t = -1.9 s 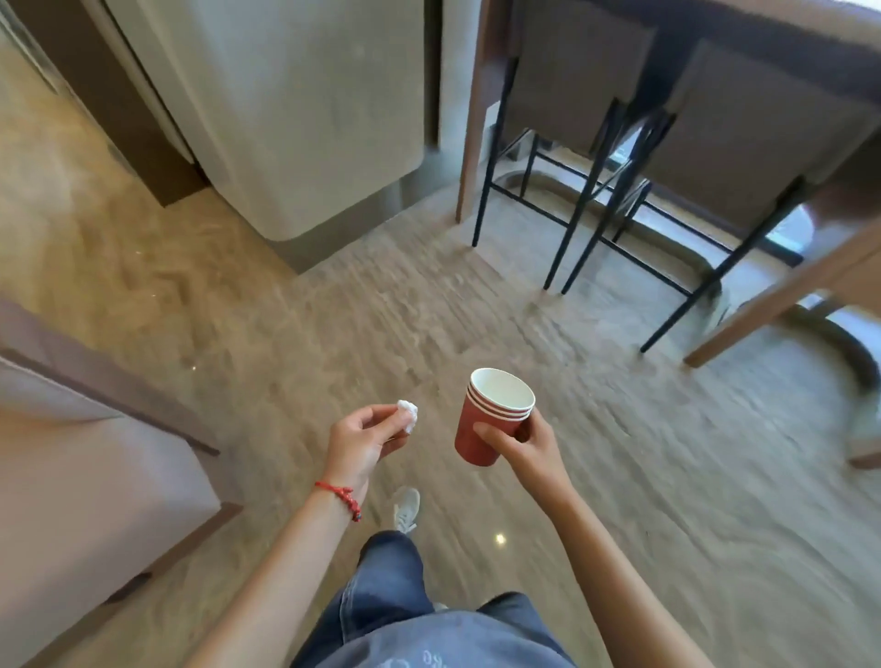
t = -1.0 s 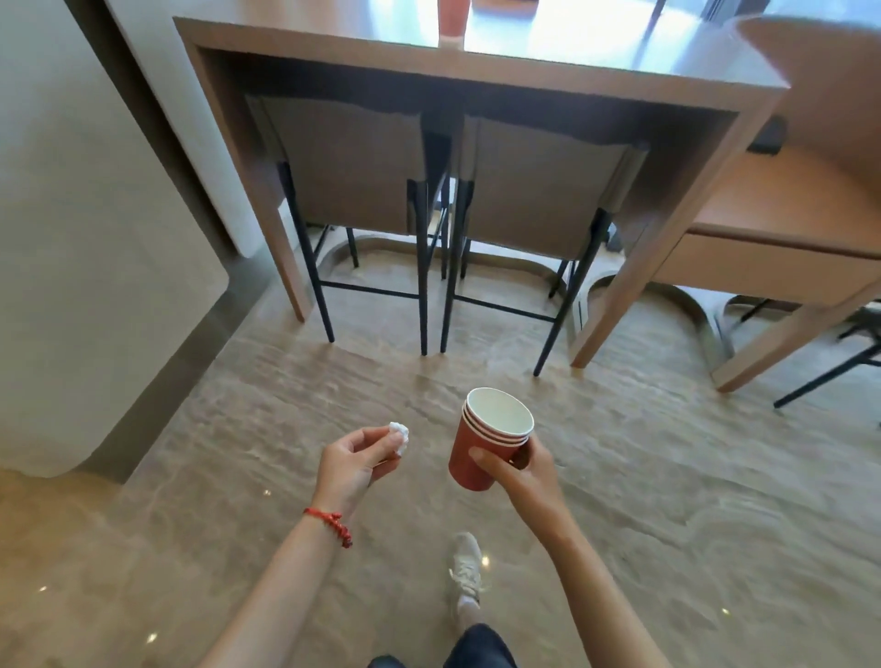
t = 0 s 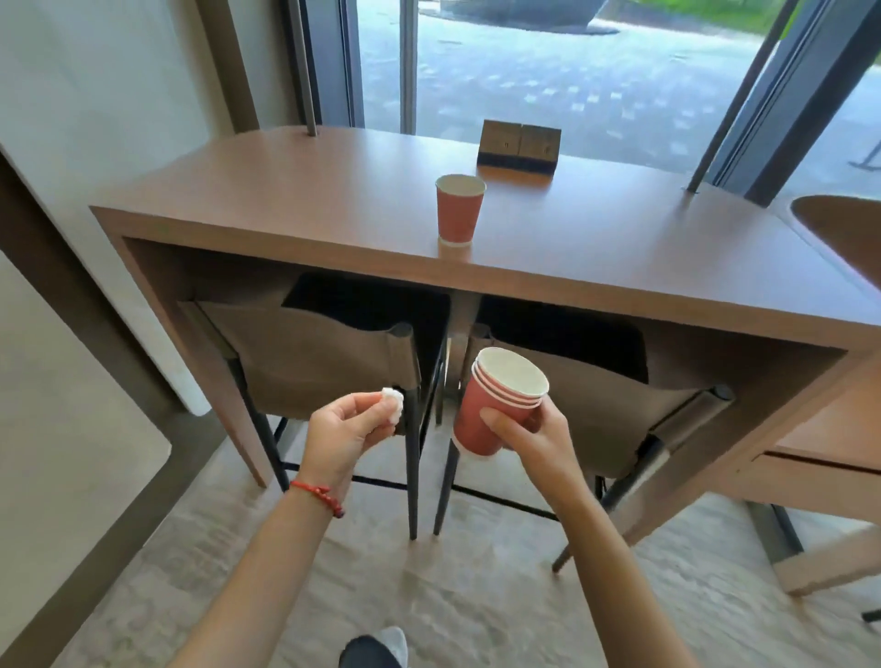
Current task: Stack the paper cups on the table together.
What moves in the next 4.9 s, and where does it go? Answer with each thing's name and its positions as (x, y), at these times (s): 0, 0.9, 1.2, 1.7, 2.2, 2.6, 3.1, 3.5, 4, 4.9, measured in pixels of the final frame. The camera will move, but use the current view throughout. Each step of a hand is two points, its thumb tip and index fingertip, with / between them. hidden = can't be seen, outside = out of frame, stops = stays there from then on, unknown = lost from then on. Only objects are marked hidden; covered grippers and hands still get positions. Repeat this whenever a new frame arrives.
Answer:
stack of red paper cups: (497, 401) (485, 139) (469, 157) (460, 193) (511, 237) (645, 363) outside outside outside hidden
crumpled white tissue: (394, 404) (408, 189) (402, 194) (399, 208) (436, 237) (555, 334) outside outside outside outside
red paper cup: (458, 209) (458, 209) (458, 209) (454, 229) (496, 273) (613, 395) outside outside outside outside
left hand: (396, 399)/(394, 397) (412, 180)/(408, 189) (407, 186)/(403, 194) (405, 200)/(401, 206) (439, 229)/(440, 237) (563, 329)/(560, 334) outside outside outside outside
right hand: (480, 415)/(499, 379) (469, 147)/(486, 125) (451, 171)/(467, 149) (440, 215)/(462, 185) (488, 259)/(513, 227) (611, 374)/(658, 348) outside outside outside outside

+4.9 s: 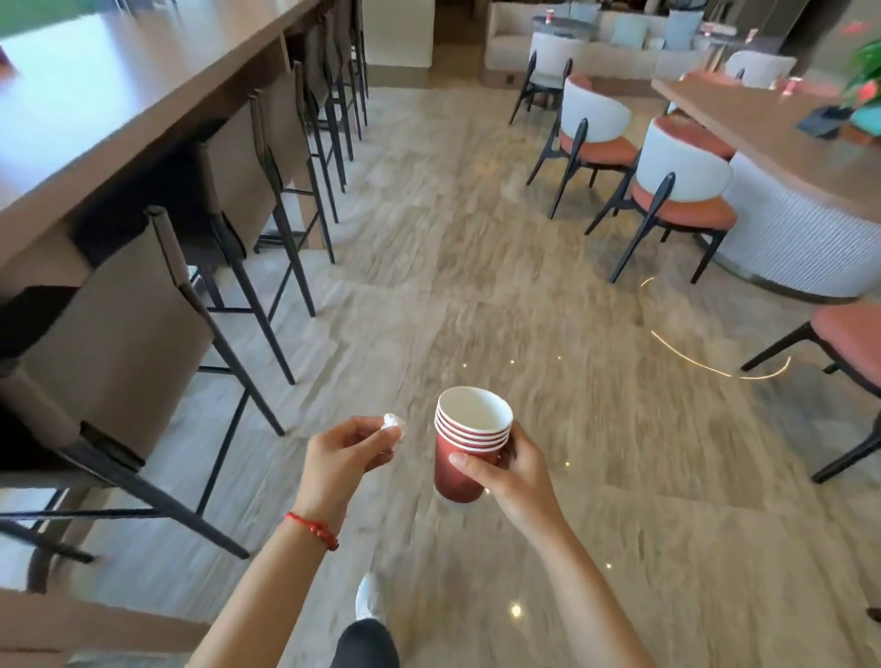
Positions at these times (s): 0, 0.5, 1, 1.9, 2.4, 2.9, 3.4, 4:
stack of red paper cups: (472, 430) (415, 239) (449, 161) (460, 81) (462, 61) (450, 51) (443, 36) (444, 21)
crumpled white tissue: (394, 424) (362, 234) (414, 158) (434, 85) (442, 64) (431, 50) (425, 36) (428, 22)
red paper cup: (461, 471) (407, 265) (442, 178) (455, 93) (458, 71) (446, 59) (440, 43) (442, 28)
left hand: (396, 426)/(396, 429) (366, 234)/(367, 236) (415, 158)/(416, 159) (435, 85)/(434, 86) (443, 65)/(443, 65) (432, 51)/(432, 51) (426, 37)/(426, 36) (428, 23)/(428, 23)
right hand: (450, 462)/(470, 418) (400, 250)/(415, 238) (438, 167)/(446, 162) (452, 83)/(460, 82) (456, 64)/(462, 62) (443, 53)/(449, 51) (437, 38)/(443, 36) (439, 23)/(443, 23)

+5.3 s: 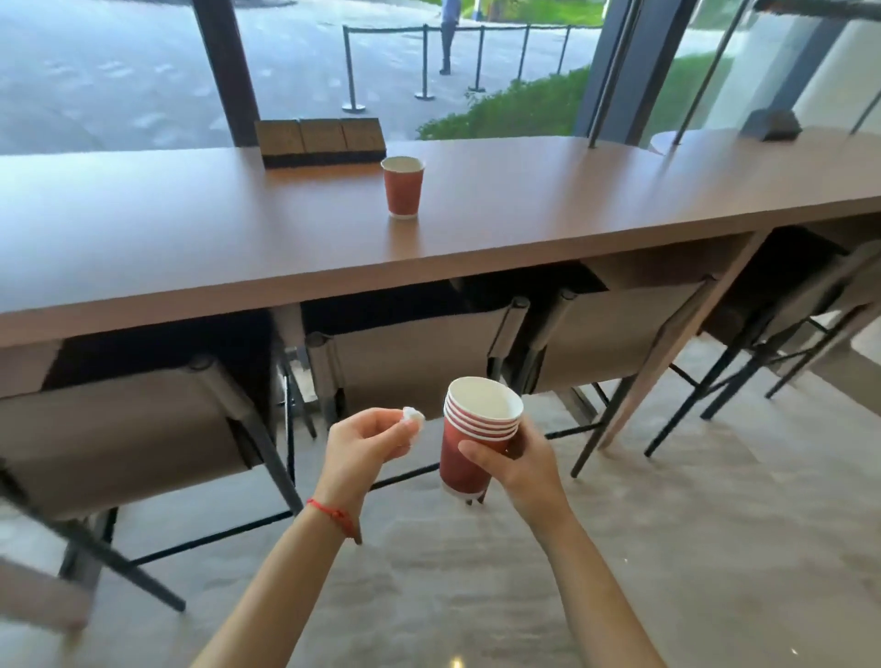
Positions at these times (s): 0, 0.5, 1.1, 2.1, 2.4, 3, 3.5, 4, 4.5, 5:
stack of red paper cups: (480, 423) (459, 338) (421, 182) (402, 169) (404, 172) (493, 196) (680, 292) outside outside outside
crumpled white tissue: (413, 419) (399, 344) (367, 189) (360, 195) (364, 197) (431, 205) (594, 274) outside outside outside
red paper cup: (468, 466) (452, 372) (412, 208) hidden hidden hidden hidden hidden hidden hidden
red paper cup: (402, 187) (402, 187) (402, 187) (400, 197) (402, 201) (475, 224) (646, 320) outside outside outside
left hand: (419, 413)/(418, 420) (402, 336)/(403, 341) (370, 187)/(370, 194) (364, 192)/(362, 196) (369, 195)/(367, 199) (434, 202)/(434, 211) (600, 272)/(598, 278) outside outside outside
right hand: (456, 452)/(476, 410) (443, 363)/(455, 329) (403, 202)/(416, 178) (389, 186)/(401, 161) (391, 194)/(404, 174) (469, 216)/(492, 196) (643, 303)/(680, 289) outside outside outside

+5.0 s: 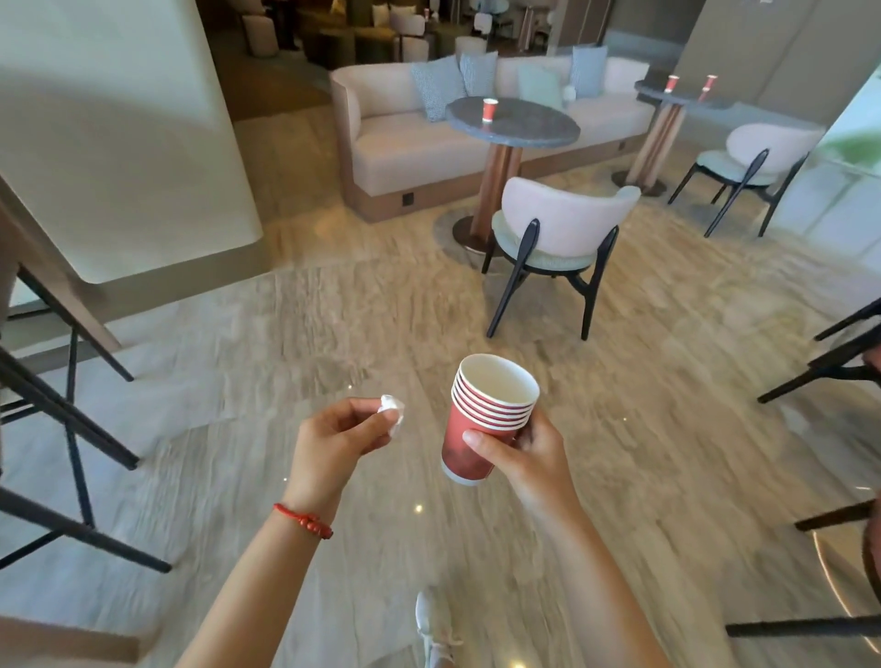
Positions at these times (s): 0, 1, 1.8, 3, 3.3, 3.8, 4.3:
stack of red paper cups: (491, 402) (421, 146) (439, 85) (479, 69) (494, 67) (495, 82) (493, 100)
crumpled white tissue: (392, 412) (373, 153) (406, 94) (458, 71) (472, 74) (476, 84) (477, 89)
red paper cup: (471, 450) (411, 164) (430, 95) (470, 76) (486, 74) hidden hidden
left hand: (394, 410)/(395, 409) (375, 155)/(375, 152) (407, 94)/(407, 92) (459, 71)/(459, 69) (472, 74)/(472, 73) (476, 85)/(477, 81) (477, 91)/(478, 87)
right hand: (465, 439)/(485, 397) (407, 159)/(418, 149) (428, 88)/(438, 88) (470, 75)/(479, 67) (485, 72)/(496, 66) (485, 86)/(499, 80) (481, 101)/(498, 98)

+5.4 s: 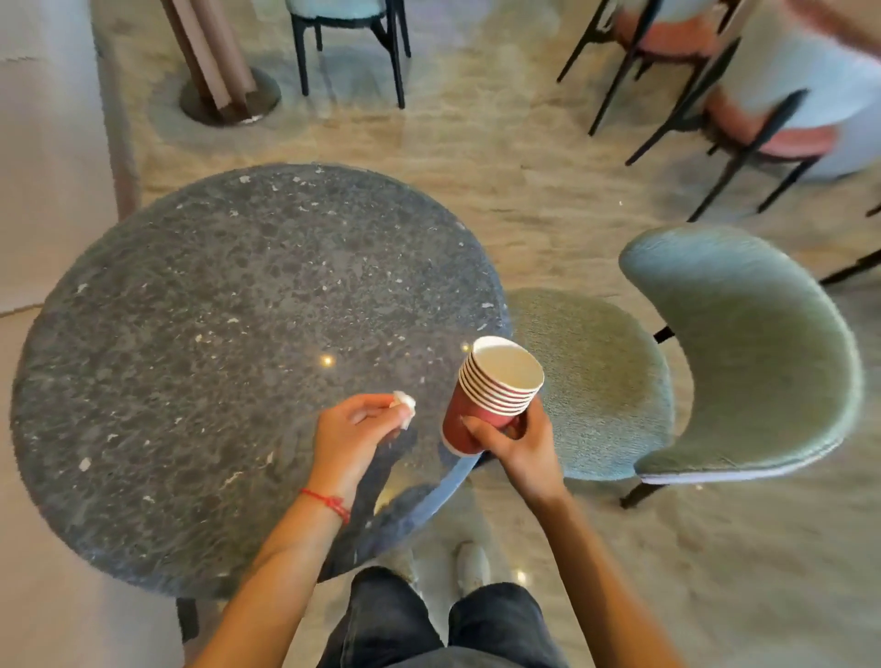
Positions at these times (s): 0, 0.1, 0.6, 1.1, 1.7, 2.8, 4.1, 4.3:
stack of red paper cups: (498, 381) (546, 396) outside outside outside outside outside outside
crumpled white tissue: (405, 408) (450, 410) (776, 529) outside outside outside outside outside
red paper cup: (469, 427) (510, 438) (828, 613) outside outside outside outside outside
left hand: (409, 408)/(409, 402) (452, 412)/(456, 407) (773, 532)/(780, 528) outside outside outside outside outside
right hand: (464, 424)/(488, 385) (505, 436)/(531, 403) (854, 622)/(877, 589) outside outside outside outside outside

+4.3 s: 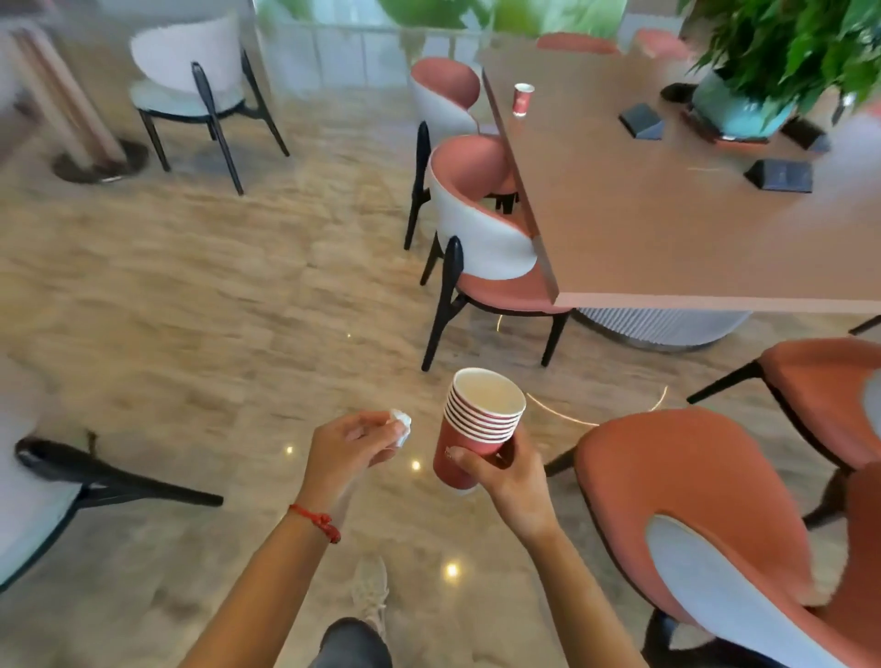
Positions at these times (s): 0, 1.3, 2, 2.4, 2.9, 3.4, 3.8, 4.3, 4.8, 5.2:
stack of red paper cups: (482, 413) (378, 98) (397, 41) (429, 22) (476, 30) (508, 27) (541, 32) (545, 52) (533, 78) (531, 72)
crumpled white tissue: (401, 426) (327, 97) (363, 39) (402, 19) (453, 11) (488, 20) (514, 26) (515, 42) (512, 44) (507, 45)
red paper cup: (463, 460) (368, 117) (385, 55) (417, 33) (460, 37) (491, 32) (524, 38) hidden hidden hidden
left hand: (404, 423)/(404, 419) (327, 96)/(327, 92) (364, 39)/(362, 34) (403, 21)/(401, 14) (454, 15)/(454, 8) (489, 23)/(489, 17) (514, 31)/(514, 22) (516, 42)/(516, 41) (514, 45)/(514, 42) (508, 46)/(508, 44)
right hand: (451, 455)/(475, 416) (362, 111)/(380, 98) (381, 49)/(396, 46) (414, 30)/(429, 24) (457, 32)/(476, 34) (490, 31)/(507, 28) (523, 38)/(539, 32) (528, 57)/(547, 50) (515, 78)/(540, 77) (513, 72)/(534, 73)

